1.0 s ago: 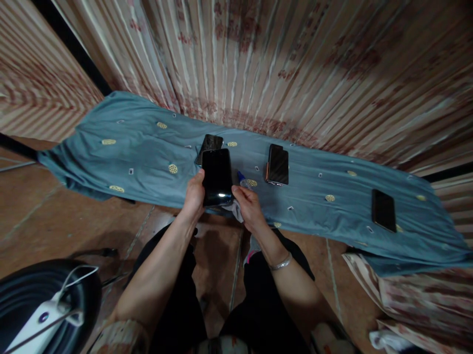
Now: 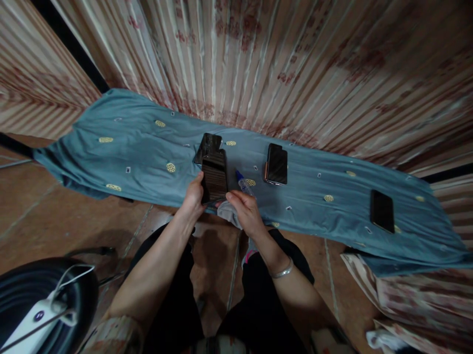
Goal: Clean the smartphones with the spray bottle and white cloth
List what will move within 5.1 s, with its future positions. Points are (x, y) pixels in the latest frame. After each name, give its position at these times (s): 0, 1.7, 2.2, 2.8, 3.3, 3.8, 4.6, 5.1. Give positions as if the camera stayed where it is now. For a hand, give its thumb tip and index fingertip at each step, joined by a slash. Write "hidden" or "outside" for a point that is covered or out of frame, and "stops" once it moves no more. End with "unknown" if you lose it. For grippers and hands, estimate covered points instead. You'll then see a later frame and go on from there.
black smartphone with dark blue back: (214, 176) (224, 179) (250, 173) (248, 168) (221, 173) (218, 177) (227, 183) (228, 193)
translucent gray phone case: (215, 185) (220, 204) (225, 181) (219, 176) stops
white cloth: (228, 212) (240, 208) (262, 203) (260, 199) (237, 204) (247, 197) (240, 180) (228, 176)
left hand: (204, 171)/(214, 172) (210, 170)/(214, 179) (218, 171)/(218, 168) (225, 171)/(228, 170) (209, 170)/(231, 168) (205, 172)/(226, 172) (217, 180)/(230, 178) (222, 185)/(234, 180)
right hand: (225, 192)/(220, 206) (237, 190)/(236, 193) (264, 182)/(262, 188) (262, 179)/(260, 184) (234, 185)/(233, 188) (246, 180)/(242, 181) (238, 185)/(234, 174) (233, 189)/(223, 171)

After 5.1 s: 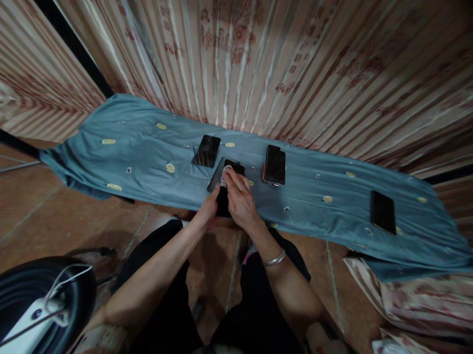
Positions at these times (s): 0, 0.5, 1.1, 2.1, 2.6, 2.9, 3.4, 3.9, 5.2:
black smartphone with dark blue back: (225, 193) (225, 193) (228, 189) (229, 191) (224, 190) (226, 196) (215, 174) (204, 177) (205, 201)
white cloth: (225, 176) (225, 176) (236, 173) (237, 175) (223, 180) (227, 175) (207, 192) (207, 197) (203, 175)
left hand: (220, 185)/(231, 181) (220, 185)/(230, 180) (221, 183)/(234, 182) (222, 184)/(235, 181) (218, 182)/(227, 179) (224, 184)/(231, 181) (206, 175)/(216, 178) (192, 175)/(211, 174) (197, 194)/(211, 189)
right hand: (230, 189)/(221, 171) (232, 190)/(220, 171) (240, 187)/(235, 167) (240, 186)/(234, 169) (229, 193)/(218, 176) (232, 191)/(223, 171) (213, 204)/(200, 190) (212, 204)/(199, 194) (212, 189)/(198, 173)

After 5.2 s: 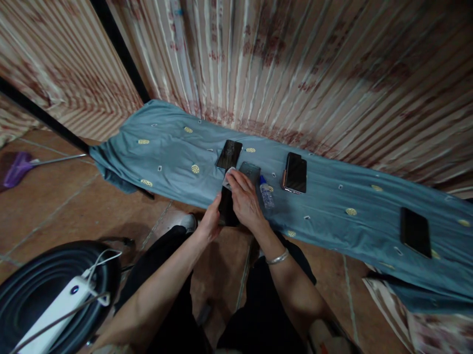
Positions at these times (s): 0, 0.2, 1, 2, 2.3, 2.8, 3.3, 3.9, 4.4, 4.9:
black smartphone with dark blue back: (228, 202) (228, 197) (218, 188) (214, 185) (221, 186) (222, 188) (223, 190) (231, 196) (240, 206) (240, 207)
white cloth: (228, 177) (235, 177) (228, 195) (228, 203) (239, 206) (241, 205) (237, 208) (234, 198) (246, 188) (245, 188)
left hand: (221, 194)/(234, 190) (220, 192)/(233, 189) (207, 185)/(223, 182) (202, 181)/(218, 179) (208, 181)/(221, 179) (214, 184)/(214, 175) (235, 195)/(227, 184) (234, 195)/(234, 197) (244, 207)/(246, 207) (242, 208)/(243, 210)
right hand: (236, 190)/(224, 174) (241, 188)/(231, 172) (235, 203)/(223, 189) (233, 206)/(222, 199) (235, 198)/(234, 197) (235, 199)/(237, 194) (232, 201)/(232, 194) (238, 201)/(228, 190) (248, 193)/(241, 177) (248, 193)/(240, 179)

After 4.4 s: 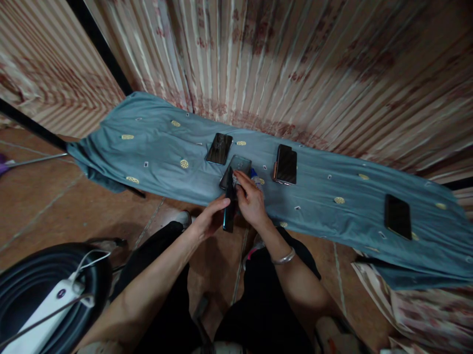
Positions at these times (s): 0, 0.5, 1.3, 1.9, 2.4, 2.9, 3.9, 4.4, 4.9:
black smartphone with dark blue back: (229, 200) (228, 200) (236, 205) (237, 204) (233, 198) (230, 200) (228, 192) (226, 191) (216, 185)
white cloth: (236, 181) (235, 182) (241, 175) (239, 176) (237, 182) (227, 183) (229, 192) (230, 197) (222, 198)
left hand: (232, 200)/(235, 201) (230, 200)/(233, 203) (243, 205)/(246, 198) (242, 205)/(246, 197) (237, 202)/(240, 188) (233, 194)/(236, 189) (237, 197)/(229, 188) (226, 187)/(227, 190) (222, 184)/(219, 191)
right hand: (238, 187)/(230, 171) (237, 187)/(229, 172) (247, 183)/(236, 169) (245, 187)/(233, 170) (240, 187)/(232, 171) (238, 192)/(221, 183) (238, 192)/(222, 189) (239, 195)/(221, 192) (233, 203)/(216, 200)

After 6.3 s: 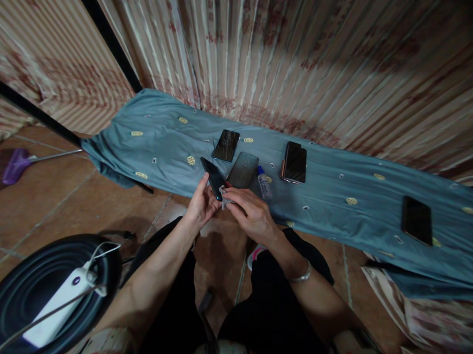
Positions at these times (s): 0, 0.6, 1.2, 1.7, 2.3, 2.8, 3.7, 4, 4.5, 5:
black smartphone with dark blue back: (214, 178) (213, 179) (227, 188) (231, 194) (237, 204) (237, 198) (234, 194) (234, 195) (234, 197) (231, 193)
white cloth: (224, 197) (231, 198) (234, 190) (234, 186) (238, 178) (246, 177) (241, 184) (239, 183) (235, 182) (234, 185)
left hand: (210, 170)/(223, 180) (202, 168)/(219, 172) (219, 182)/(229, 183) (226, 184)/(235, 185) (233, 191)/(240, 193) (232, 190)/(243, 190) (229, 185)/(236, 188) (229, 186)/(235, 189) (230, 186)/(234, 189) (226, 183)/(232, 186)
right hand: (229, 203)/(218, 196) (235, 201)/(224, 196) (239, 195)/(226, 188) (240, 196)/(226, 183) (245, 191)/(233, 174) (250, 189)/(240, 171) (248, 193)/(234, 181) (245, 193)/(232, 180) (244, 193)/(228, 180) (243, 195)/(226, 185)

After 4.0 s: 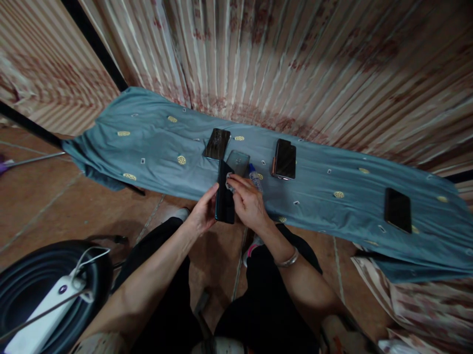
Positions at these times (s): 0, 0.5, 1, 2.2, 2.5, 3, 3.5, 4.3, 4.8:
black smartphone with dark blue back: (225, 194) (225, 195) (222, 192) (218, 186) (220, 188) (222, 189) (220, 187) (213, 182) (213, 182)
white cloth: (230, 182) (225, 180) (224, 184) (228, 189) (225, 188) (223, 187) (220, 189) (225, 190) (225, 191)
left hand: (220, 185)/(226, 188) (221, 185)/(225, 187) (216, 182)/(222, 185) (212, 177)/(220, 183) (216, 180)/(223, 186) (219, 180)/(224, 187) (218, 178)/(222, 186) (210, 174)/(220, 177) (211, 175)/(217, 179)
right hand: (236, 191)/(222, 179) (235, 191)/(218, 178) (234, 193)/(217, 183) (235, 194)/(220, 189) (233, 193)/(218, 188) (233, 194)/(215, 188) (231, 196)/(213, 193) (232, 194)/(217, 190) (233, 195)/(219, 193)

